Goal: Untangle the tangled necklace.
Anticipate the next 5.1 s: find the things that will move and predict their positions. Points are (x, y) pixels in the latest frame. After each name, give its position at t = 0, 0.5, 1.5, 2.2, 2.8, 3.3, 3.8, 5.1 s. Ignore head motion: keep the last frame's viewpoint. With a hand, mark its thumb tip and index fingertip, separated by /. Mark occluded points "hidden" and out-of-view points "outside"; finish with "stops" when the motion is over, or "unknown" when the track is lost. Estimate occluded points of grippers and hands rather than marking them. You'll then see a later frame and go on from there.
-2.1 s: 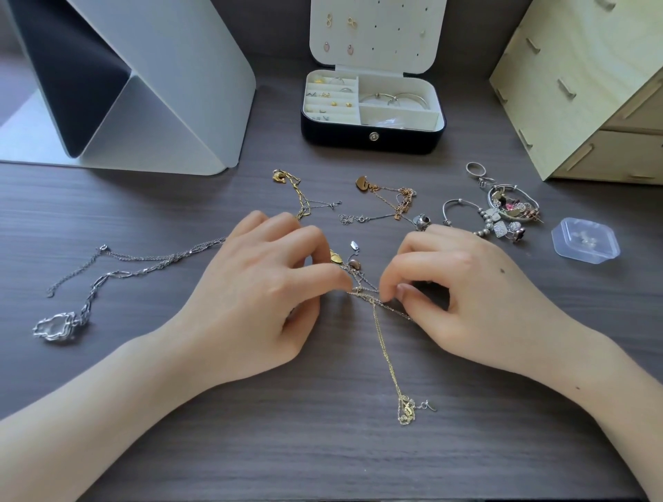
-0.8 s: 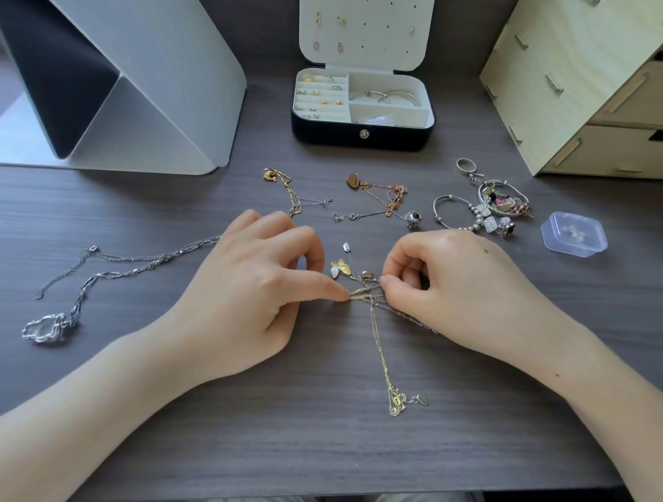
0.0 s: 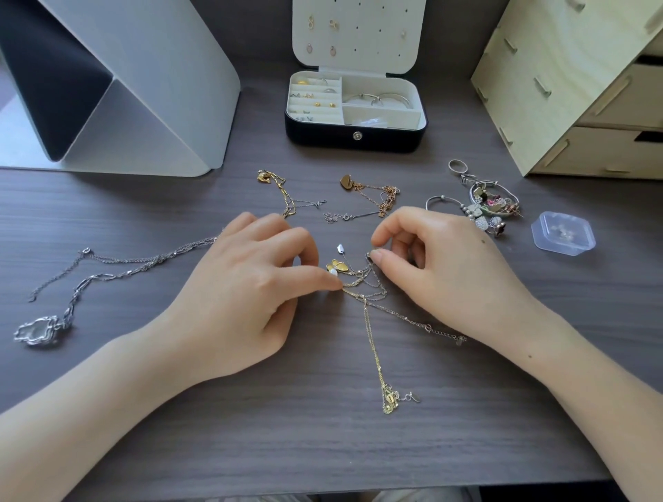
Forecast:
tangled gold and silver necklace chains with charms: (360, 289) (360, 290) (375, 299) (380, 302) (398, 308) (383, 306) (386, 320) (383, 309)
left hand: (282, 277)/(334, 286) (304, 287)/(349, 289) (372, 291)/(365, 290) (341, 302)/(331, 300) (368, 304)/(352, 315) (284, 307)/(277, 321) (291, 335)/(286, 341) (303, 255)/(285, 251)
right hand: (369, 252)/(370, 249) (376, 290)/(373, 292) (381, 290)/(381, 290) (440, 295)/(430, 294) (440, 291)/(438, 298) (473, 298)/(476, 305) (465, 319)/(459, 307) (396, 297)/(407, 301)

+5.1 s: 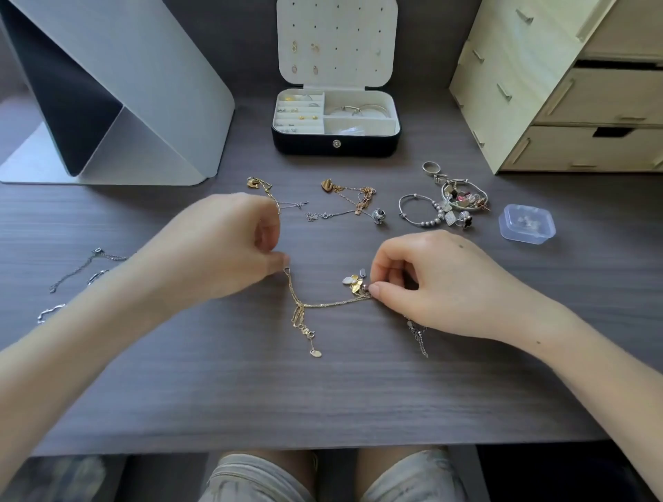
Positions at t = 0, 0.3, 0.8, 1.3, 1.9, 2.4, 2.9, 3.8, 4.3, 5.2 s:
tangled gold and silver necklace chains with charms: (354, 294) (357, 291) (362, 273) (356, 253) (372, 256) (372, 249) (361, 248) (359, 250) (355, 267) (353, 262)
left hand: (284, 249)/(266, 245) (359, 281)/(358, 267) (350, 258)/(346, 257) (343, 222)/(335, 228) (342, 228)/(336, 227) (376, 259)/(362, 274) (358, 246)/(353, 244) (346, 220)/(345, 239) (343, 250)/(332, 260) (338, 270)/(330, 267)
right hand: (367, 283)/(375, 286) (362, 284)/(370, 284) (371, 252)/(379, 259) (364, 228)/(370, 237) (378, 222)/(372, 232) (378, 221)/(375, 231) (376, 232)/(378, 241) (371, 251)/(376, 266) (366, 272)/(382, 278) (363, 249)/(361, 249)

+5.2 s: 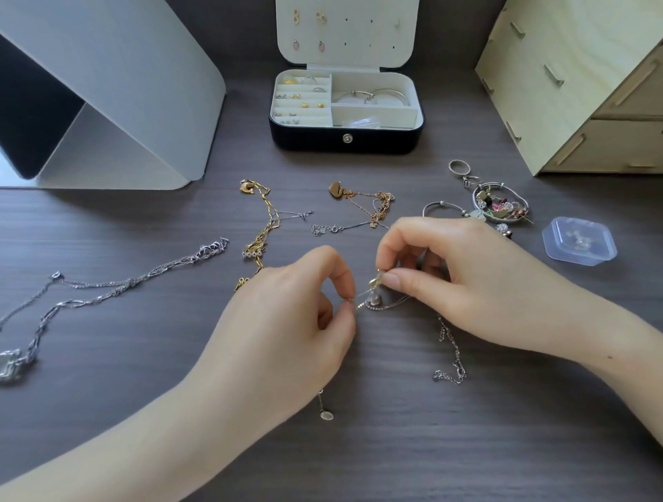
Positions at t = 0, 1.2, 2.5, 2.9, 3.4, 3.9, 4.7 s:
tangled gold and silver necklace chains with charms: (372, 296) (374, 290) (371, 294) (369, 292) (360, 294) (353, 294) (351, 299)
left hand: (352, 303)/(344, 304) (374, 290)/(368, 303) (369, 283)/(366, 297) (357, 300)/(351, 306) (349, 318)/(336, 317) (346, 301)/(336, 303) (344, 287)/(332, 302)
right hand: (383, 278)/(382, 280) (384, 250)/(385, 253) (371, 292)/(370, 242) (384, 285)/(383, 245) (369, 282)/(358, 256) (344, 270)/(324, 249) (343, 280)/(355, 289)

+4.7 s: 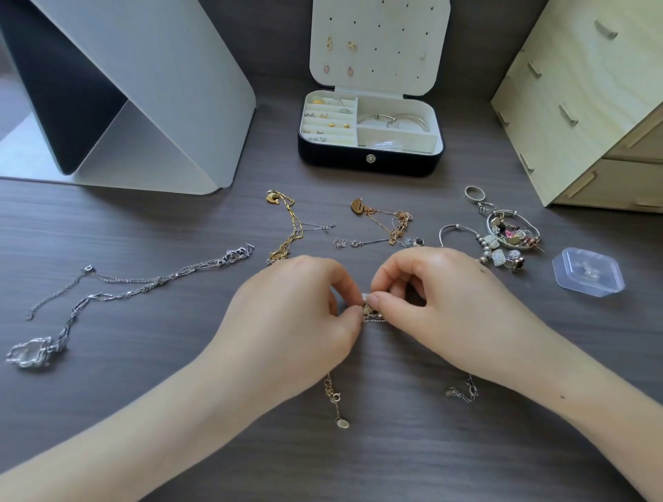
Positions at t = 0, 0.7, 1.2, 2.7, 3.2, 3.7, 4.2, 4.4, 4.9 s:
tangled gold and silver necklace chains with charms: (370, 312) (381, 300) (387, 287) (381, 303) (386, 313) (381, 311) (384, 299) (386, 296) (385, 285)
left hand: (364, 299)/(352, 313) (376, 295)/(366, 293) (394, 292)/(388, 299) (378, 286)/(379, 301) (377, 283)/(371, 303) (371, 284)/(364, 301) (369, 291)/(366, 304) (368, 295)/(365, 305) (373, 297)/(374, 295)
right hand: (362, 292)/(374, 302) (385, 272)/(387, 257) (388, 262)/(390, 251) (400, 283)/(395, 289) (381, 300)/(396, 285) (382, 320)/(394, 317) (400, 287)/(400, 284) (403, 267)/(389, 270) (406, 261)/(398, 258)

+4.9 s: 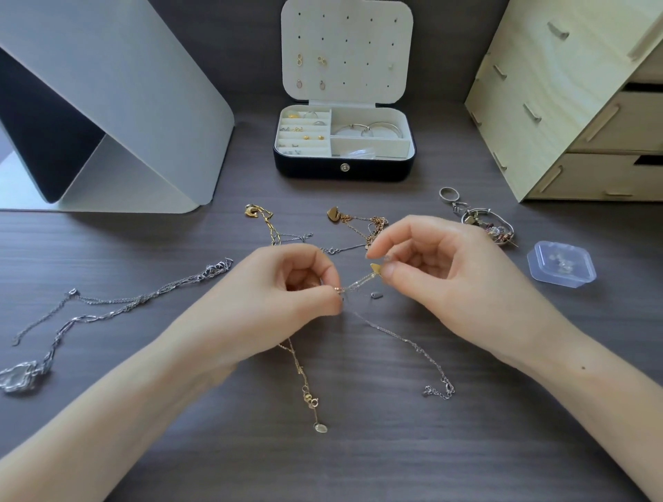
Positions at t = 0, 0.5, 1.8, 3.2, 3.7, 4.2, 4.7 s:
left hand: (345, 302)/(346, 300) (345, 297)/(342, 297) (344, 265)/(341, 276) (337, 256)/(333, 279) (369, 298)/(349, 291) (354, 289)/(350, 303) (348, 275)/(345, 296)
right hand: (377, 265)/(366, 263) (379, 264)/(357, 265) (380, 266)/(374, 253) (385, 259)/(365, 238) (384, 260)/(366, 240) (387, 266)/(363, 246) (387, 284)/(354, 267)

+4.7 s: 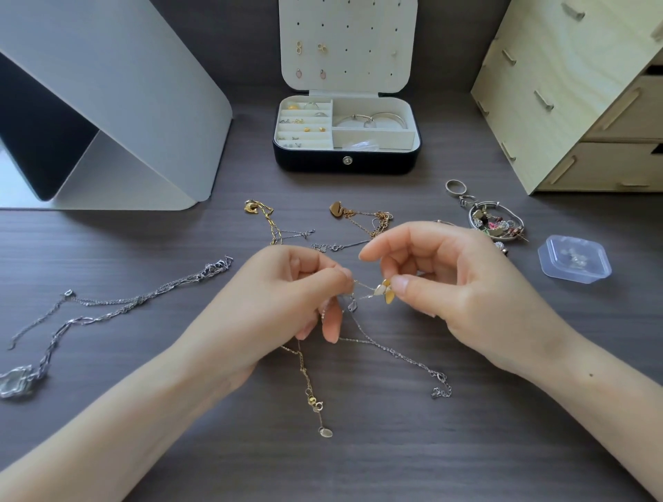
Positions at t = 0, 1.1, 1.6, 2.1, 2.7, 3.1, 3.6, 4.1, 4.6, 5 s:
tangled gold and silver necklace chains with charms: (360, 296) (362, 286) (338, 300) (337, 292) (346, 288) (359, 287) (349, 279) (356, 282) (359, 284) (360, 291)
left hand: (352, 273)/(350, 295) (347, 255)/(343, 291) (340, 250)/(321, 274) (324, 244)/(322, 255) (341, 255)/(331, 255) (369, 313)/(350, 287) (336, 263)/(326, 267) (335, 224)/(339, 245) (322, 221)/(328, 245) (323, 223)/(327, 248)
right hand: (393, 283)/(359, 266) (399, 261)/(374, 266) (396, 275)/(354, 283) (391, 275)/(363, 282) (332, 279)/(334, 285) (371, 259)/(369, 268) (365, 281)/(362, 284) (383, 269)/(360, 253) (383, 294)/(380, 259) (409, 282)/(404, 253)

